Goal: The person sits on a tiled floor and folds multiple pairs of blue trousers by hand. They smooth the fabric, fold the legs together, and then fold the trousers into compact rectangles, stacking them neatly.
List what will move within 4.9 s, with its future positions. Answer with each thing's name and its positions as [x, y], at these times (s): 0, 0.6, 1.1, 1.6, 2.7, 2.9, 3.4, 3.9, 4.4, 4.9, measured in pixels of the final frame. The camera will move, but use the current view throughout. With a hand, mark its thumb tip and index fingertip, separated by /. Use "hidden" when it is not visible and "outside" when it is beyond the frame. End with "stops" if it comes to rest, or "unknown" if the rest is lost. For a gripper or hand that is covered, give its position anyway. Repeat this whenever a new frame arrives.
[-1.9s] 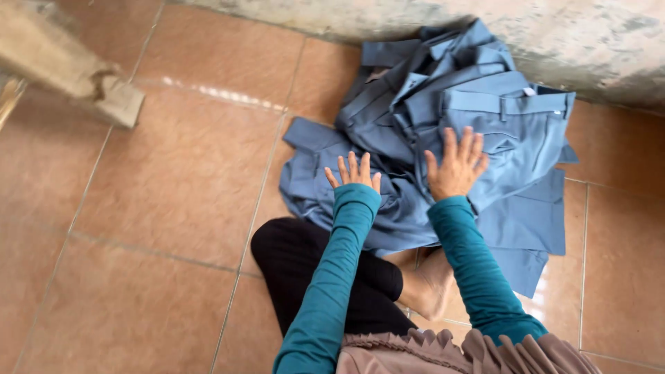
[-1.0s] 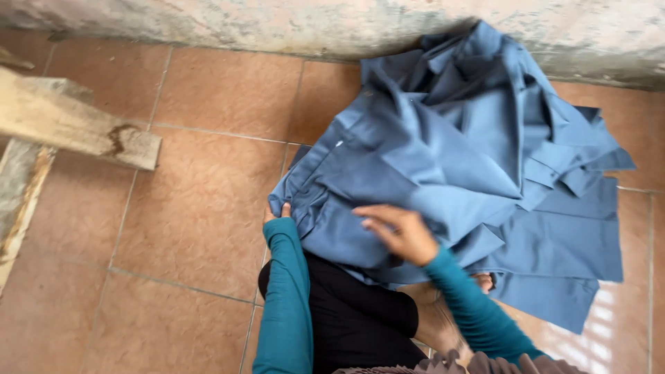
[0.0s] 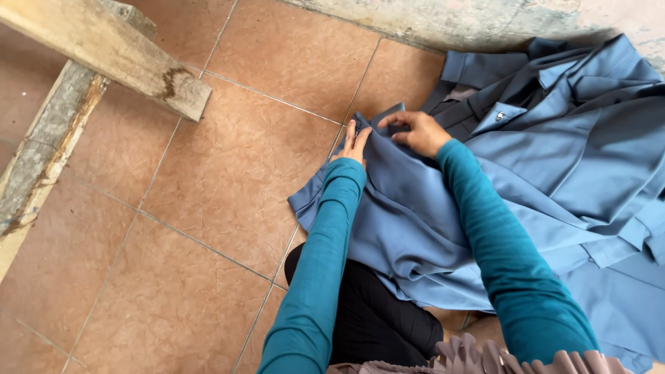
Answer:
blue trousers: [488, 197] [477, 217] [468, 232] [445, 246] [381, 191] [367, 179] [275, 212] [189, 297] [180, 314] [155, 367]
left hand: [361, 162]/[370, 129] [342, 173]/[350, 147] [315, 198]/[311, 197] [310, 177]/[297, 179] [238, 215]/[232, 211] [239, 253]/[236, 252] [191, 333]/[187, 330] outside [208, 352]/[214, 349] outside
right hand: [391, 135]/[380, 121] [373, 177]/[360, 177] [386, 174]/[368, 167] [342, 224]/[343, 216] [347, 210]/[351, 213] [325, 225]/[331, 226] [251, 261]/[255, 258] [202, 366]/[200, 365] [215, 354]/[212, 355] [251, 316]/[257, 318]

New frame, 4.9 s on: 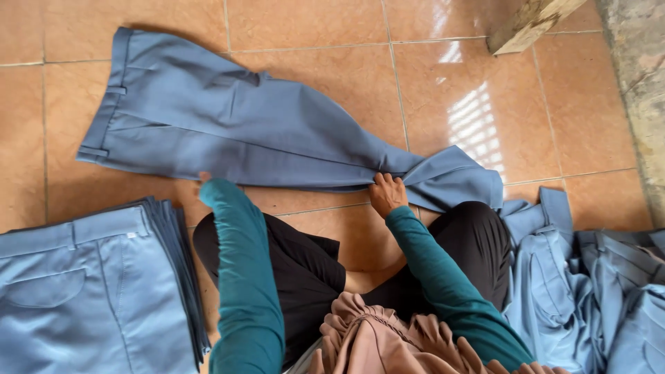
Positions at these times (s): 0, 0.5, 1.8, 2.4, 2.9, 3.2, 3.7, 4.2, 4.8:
blue trousers: [291, 133] [289, 130] [284, 125] [286, 127] [285, 131] [294, 136] [300, 138] [307, 138] [310, 129]
left hand: [235, 195]/[222, 178] [339, 151]/[350, 177] [291, 161]/[288, 175] [325, 160]/[320, 147] [313, 109]/[316, 103] [313, 95]/[312, 90] [312, 95]/[308, 91] [325, 80]/[321, 75] [321, 158]/[322, 152]
right hand: [374, 189]/[377, 194] [380, 190]/[386, 196] [458, 174]/[447, 173] [449, 167]/[456, 163] [441, 168]/[455, 168] [443, 168]/[459, 155] [441, 170]/[454, 162] [442, 174]/[451, 171] [436, 165]/[457, 167]

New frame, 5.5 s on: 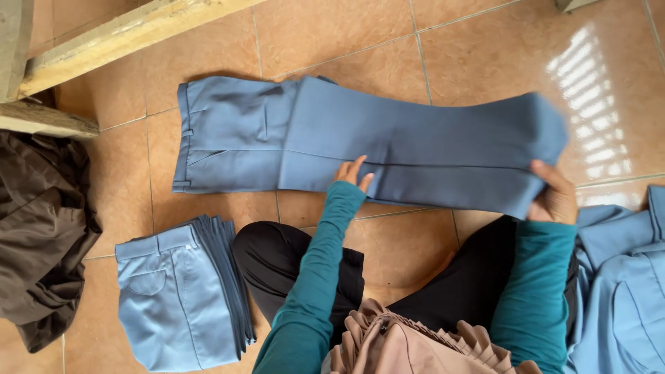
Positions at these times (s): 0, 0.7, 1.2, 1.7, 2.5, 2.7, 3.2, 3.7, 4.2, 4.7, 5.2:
blue trousers: [359, 143] [372, 158] [342, 153] [329, 146] [329, 146] [329, 146] [316, 144] [346, 174] [364, 174] [390, 165] [402, 170]
left hand: [370, 175]/[364, 157] [428, 170]/[426, 157] [344, 173]/[334, 164] [342, 174]/[326, 156] [374, 148]/[364, 127] [365, 155]/[351, 135] [361, 209]/[329, 179] [381, 224]/[377, 194] [405, 228]/[395, 233] [420, 249]/[418, 243] [330, 191]/[326, 176]
right hand: [529, 165]/[528, 142] [507, 165]/[522, 129] [415, 171]/[419, 145] [431, 157]/[434, 138] [428, 143]/[442, 122] [449, 143]/[465, 123] [436, 187]/[456, 166] [455, 237]/[469, 205] [344, 184]/[369, 151] [425, 211]/[414, 187] [438, 207]/[423, 182]

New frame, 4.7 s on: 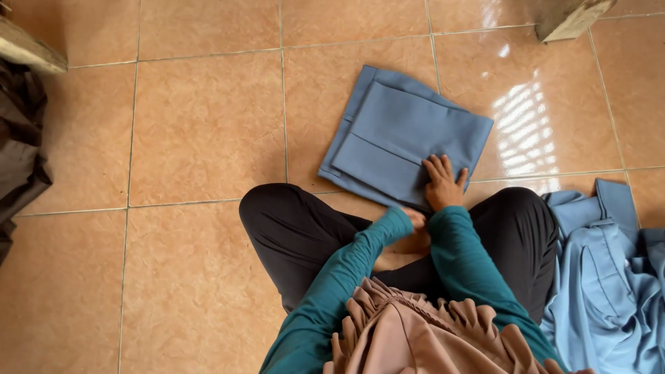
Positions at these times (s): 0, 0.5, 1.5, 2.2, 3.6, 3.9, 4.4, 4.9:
blue trousers: [405, 137] [416, 143] [400, 141] [400, 141] [337, 150] [378, 148] [379, 140] [384, 141]
left hand: [426, 216]/[419, 215] [343, 158]/[341, 142] [364, 169]/[349, 152] [362, 168]/[348, 150] [362, 121]/[326, 126] [409, 139]/[390, 124] [383, 170]/[375, 155] [358, 172]/[346, 195]
right hand: [431, 184]/[423, 160] [442, 181]/[432, 157] [380, 144]/[385, 126] [407, 153]/[421, 134] [380, 203]/[381, 205] [401, 191]/[408, 184] [403, 189]/[407, 183] [414, 181]/[416, 174]

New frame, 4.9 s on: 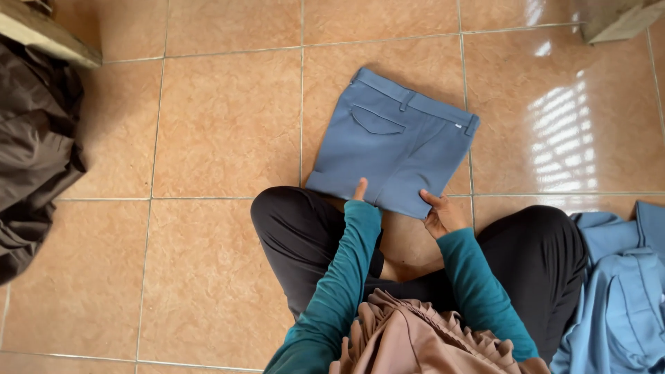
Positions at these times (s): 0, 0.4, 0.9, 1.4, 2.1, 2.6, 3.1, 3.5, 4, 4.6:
blue trousers: [393, 145] [378, 150] [201, 198] [200, 237] [199, 230] stops
left hand: [364, 176]/[353, 197] [353, 168]/[327, 167] [180, 238]/[166, 238] [215, 298]/[191, 320] [195, 240]/[194, 236] [262, 173]/[239, 168] [302, 151]/[276, 141] [384, 152]/[361, 136] [569, 205]/[558, 174] [658, 309]/[661, 294]
right hand: [421, 189]/[424, 181] [447, 143]/[446, 143] [245, 122]/[259, 100] [248, 177]/[253, 156] [239, 156]/[243, 158] [282, 165]/[289, 145] [319, 150]/[330, 130] [401, 148]/[416, 134] [593, 210]/[604, 205] outside

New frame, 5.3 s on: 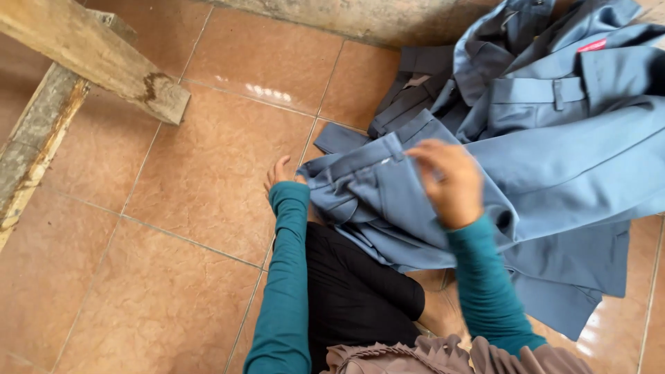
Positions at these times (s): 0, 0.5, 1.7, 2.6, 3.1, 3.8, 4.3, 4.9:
blue trousers: [488, 187] [482, 189] [399, 139] [229, 213] [179, 294] [172, 324] [162, 344] [66, 358]
left hand: [299, 179]/[292, 159] [386, 160]/[372, 134] [231, 180]/[234, 175] [190, 369]/[172, 362] [183, 365]/outside outside [172, 344]/[207, 327] outside/[53, 341]
right hand: [416, 163]/[407, 156] [416, 155]/[400, 148] [386, 185]/[386, 184] [227, 244]/[230, 244] [191, 343]/[192, 343] [242, 272]/[247, 273] [247, 297]/[247, 296] [187, 213]/[186, 219]

